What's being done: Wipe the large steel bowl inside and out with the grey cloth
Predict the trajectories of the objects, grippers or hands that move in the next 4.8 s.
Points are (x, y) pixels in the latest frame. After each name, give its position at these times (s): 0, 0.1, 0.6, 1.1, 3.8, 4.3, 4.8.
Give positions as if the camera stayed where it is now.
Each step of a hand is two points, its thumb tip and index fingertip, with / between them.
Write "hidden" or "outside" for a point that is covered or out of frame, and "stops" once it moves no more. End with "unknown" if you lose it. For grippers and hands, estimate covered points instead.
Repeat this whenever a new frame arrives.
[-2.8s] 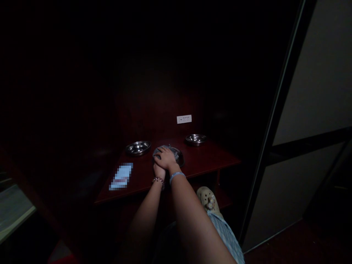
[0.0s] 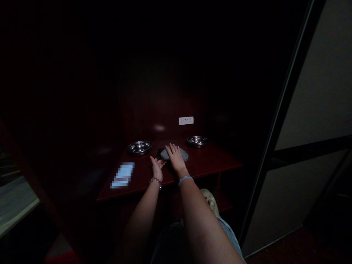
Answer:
large steel bowl: (169, 156) (171, 155) (178, 141) (165, 148) (172, 154) (168, 153) (164, 152)
grey cloth: (174, 154) (175, 153) (179, 155) (172, 160) (174, 149) (172, 147) (165, 159)
left hand: (150, 153)/(161, 153) (151, 152)/(163, 154) (159, 151)/(161, 156) (164, 155)/(166, 157) (156, 151)/(163, 151) (151, 152)/(160, 151) (148, 155)/(159, 151)
right hand: (172, 156)/(164, 146) (173, 155)/(166, 143) (179, 148)/(183, 143) (173, 153)/(173, 152) (168, 154)/(166, 146) (169, 152)/(168, 148) (165, 154)/(167, 160)

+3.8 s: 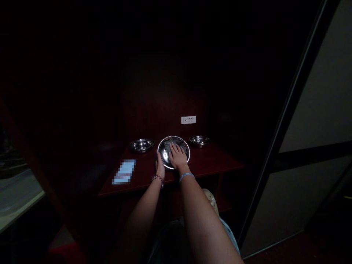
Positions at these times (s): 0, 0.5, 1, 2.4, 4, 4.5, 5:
large steel bowl: (173, 153) (169, 151) (165, 150) hidden (173, 153) stops
grey cloth: (176, 148) (174, 146) (166, 158) (176, 150) (171, 161) stops
left hand: (157, 149)/(165, 149) (153, 150)/(162, 149) (150, 153)/(161, 149) unknown
right hand: (170, 153)/(168, 144) (170, 150)/(169, 146) (166, 153)/(168, 158) (171, 154)/(172, 144) (171, 157)/(172, 156) (168, 157)/(168, 158) (166, 154)/(164, 157)

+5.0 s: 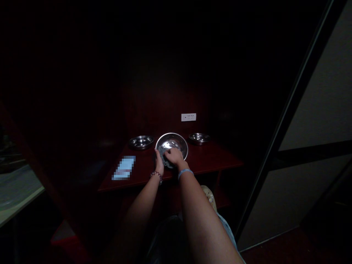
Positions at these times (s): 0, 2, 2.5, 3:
grey cloth: (168, 158) (169, 146) (173, 146) (177, 153)
right hand: (165, 151)/(164, 154) (165, 148)/(163, 144) (172, 145)/(170, 142) (180, 149)/(179, 155)

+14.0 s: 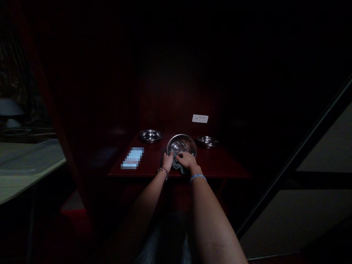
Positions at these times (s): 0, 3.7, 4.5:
grey cloth: (179, 162) (190, 148) (186, 149)
left hand: (174, 151)/(172, 150) (167, 144)/(172, 149) (170, 145)/(176, 149)
right hand: (175, 155)/(176, 158) (178, 154)/(182, 143) (175, 156)/(179, 144)

